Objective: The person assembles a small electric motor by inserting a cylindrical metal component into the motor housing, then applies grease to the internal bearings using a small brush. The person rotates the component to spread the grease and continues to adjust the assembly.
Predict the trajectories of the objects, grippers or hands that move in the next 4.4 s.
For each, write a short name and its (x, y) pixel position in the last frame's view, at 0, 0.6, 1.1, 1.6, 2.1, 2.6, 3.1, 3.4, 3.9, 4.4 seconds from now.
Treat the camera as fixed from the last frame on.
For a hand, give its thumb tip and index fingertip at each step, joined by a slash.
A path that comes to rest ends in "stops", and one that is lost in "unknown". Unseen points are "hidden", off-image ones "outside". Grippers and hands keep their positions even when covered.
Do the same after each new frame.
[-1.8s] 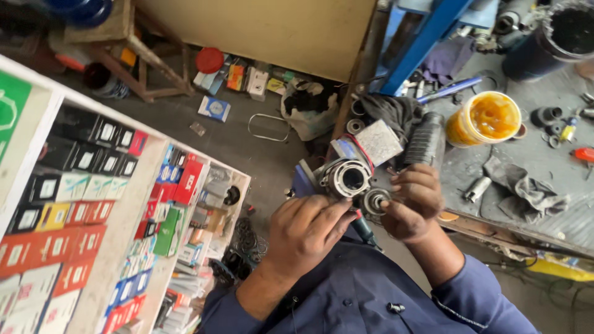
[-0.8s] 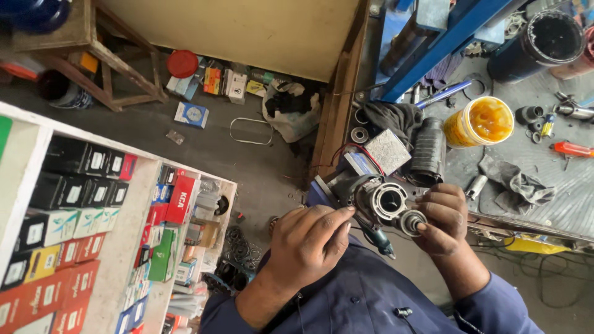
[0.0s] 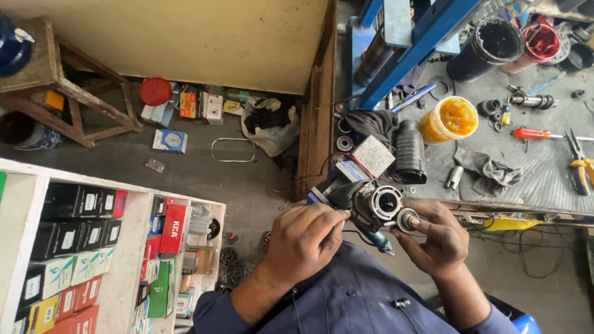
round steel gear shaft with bearing: (407, 220) (408, 217) (405, 219) (399, 222) (391, 219) (378, 217) (382, 217) (380, 217) (385, 219) (389, 214)
left hand: (343, 221)/(344, 213) (337, 217)/(340, 209) (356, 230)/(358, 217) (384, 239)/(385, 228) (392, 239)/(399, 224) (387, 239)/(386, 235) (382, 241)/(399, 217) (378, 248)/(393, 214) (377, 238)/(398, 218) (367, 224)/(370, 218)
right hand: (393, 230)/(416, 219) (397, 226)/(415, 212) (394, 232)/(411, 215) (392, 230)/(406, 221) (388, 229)/(395, 215) (377, 229)/(379, 205) (377, 228)/(369, 202) (381, 228)/(367, 205) (376, 229)/(382, 205) (389, 226)/(401, 213)

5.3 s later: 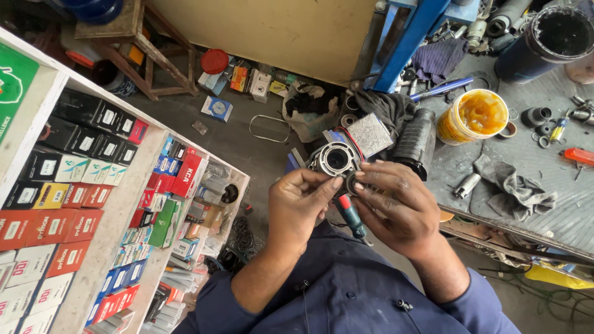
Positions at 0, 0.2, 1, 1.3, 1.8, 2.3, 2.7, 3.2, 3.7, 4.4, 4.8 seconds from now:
round steel gear shaft with bearing: (355, 183) (354, 182) (369, 191) (378, 203) (382, 203) (384, 208) (382, 205) (371, 197) (368, 193) (358, 184) (347, 182)
left hand: (335, 182)/(332, 187) (337, 177)/(330, 180) (308, 165)/(305, 158) (311, 165)/(307, 157) (313, 173)/(312, 165) (316, 174)/(314, 165) (318, 178)/(316, 169) (326, 185)/(324, 176) (344, 200)/(356, 180) (335, 195)/(349, 182) (337, 198)/(344, 184)
right hand: (353, 199)/(358, 187) (357, 199)/(355, 183) (376, 192)/(377, 195) (391, 204)/(387, 210) (368, 214)/(392, 209) (367, 214)/(389, 214) (377, 210)/(382, 207) (372, 197)/(373, 200) (365, 196)/(371, 195) (352, 196)/(367, 178) (329, 192)/(352, 170)

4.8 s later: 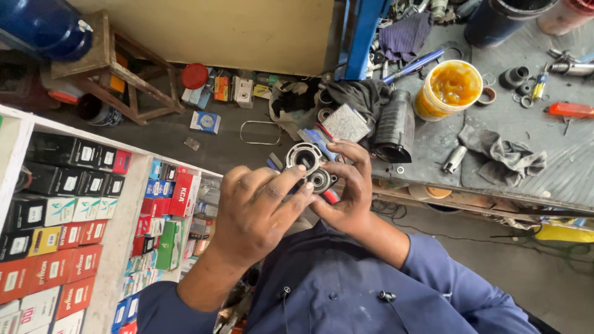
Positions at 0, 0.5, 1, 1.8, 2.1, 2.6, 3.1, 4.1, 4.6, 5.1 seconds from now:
round steel gear shaft with bearing: (318, 180) (314, 181) (317, 179) (318, 176) (318, 176) (318, 176) (318, 176) (321, 192) stops
hollow silver metal cylinder: (454, 159) (454, 159) (454, 159) (455, 160) (456, 155) (379, 213) (321, 228) (293, 153) (300, 162) (299, 160)
left hand: (307, 198)/(310, 184) (305, 199)/(313, 180) (302, 195)/(312, 176) (310, 203)/(306, 180) (298, 213)/(288, 201) (371, 238)/(362, 209) (322, 242)/(306, 218) (290, 166)/(278, 142) (294, 177)/(291, 157) (295, 173)/(294, 150)
right hand: (305, 192)/(322, 166) (304, 187)/(319, 169) (308, 192)/(328, 170) (432, 162)/(473, 152) (449, 165)/(463, 162) (392, 229)/(382, 207) (329, 247)/(337, 217) (311, 203)/(326, 191) (305, 199)/(322, 192) (305, 198)/(321, 192)

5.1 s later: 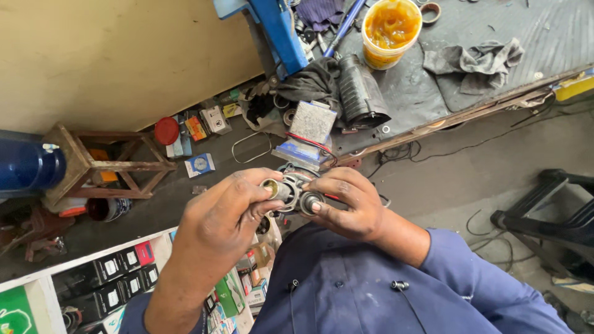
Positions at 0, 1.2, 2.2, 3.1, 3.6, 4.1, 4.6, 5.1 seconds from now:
round steel gear shaft with bearing: (312, 203) (306, 201) stops
left hand: (279, 203)/(264, 188) (285, 208)/(269, 201) (304, 232)/(300, 191) (307, 238)/(292, 197) (306, 233)/(291, 197) (309, 232)/(295, 199) stops
right hand: (305, 210)/(314, 203) (306, 212)/(304, 201) (298, 207)/(310, 182) (292, 206)/(306, 181) (294, 210)/(315, 185) (294, 205)/(311, 186) (294, 207)/(315, 187) (295, 212)/(311, 187)

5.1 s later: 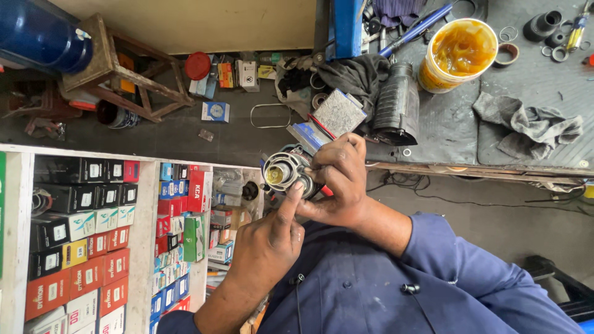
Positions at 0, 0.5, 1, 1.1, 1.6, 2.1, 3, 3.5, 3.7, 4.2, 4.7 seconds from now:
round steel gear shaft with bearing: (303, 186) (305, 186) (306, 185) (303, 189) (290, 188) (289, 182) (291, 181) (289, 180) (289, 179) (290, 180) (297, 180)
left hand: (293, 221)/(291, 186) (303, 212)/(299, 184) (303, 205)/(298, 182) (305, 208)/(297, 184) (294, 200)/(283, 183) (296, 198)/(279, 175) (299, 195)/(282, 173) (294, 195)/(277, 173) (295, 196)/(278, 172) (295, 192)/(278, 171) (285, 201)/(286, 170)
right hand: (289, 195)/(314, 178) (295, 194)/(317, 176) (300, 198)/(303, 183) (301, 199)/(301, 185) (298, 199)/(296, 187) (297, 194)/(295, 182) (297, 193)/(296, 182) (297, 193)/(297, 179) (297, 193)/(295, 179) (297, 193)/(295, 180) (304, 195)/(313, 174)

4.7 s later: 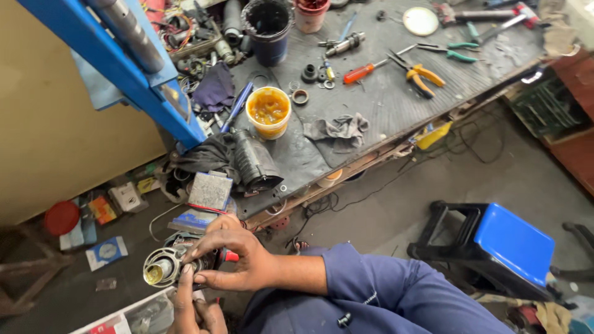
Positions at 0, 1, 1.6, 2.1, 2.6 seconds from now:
round steel gear shaft with bearing: (193, 270) hidden hidden (151, 312) (180, 267)
small thin metal pin tool: (394, 20) (394, 20) (390, 17) (388, 7) (322, 165)
right hand: (201, 279)/(196, 257) (391, 41)/(395, 27) (384, 30)/(389, 10) (377, 17)/(380, 6) (331, 150)/(323, 151)

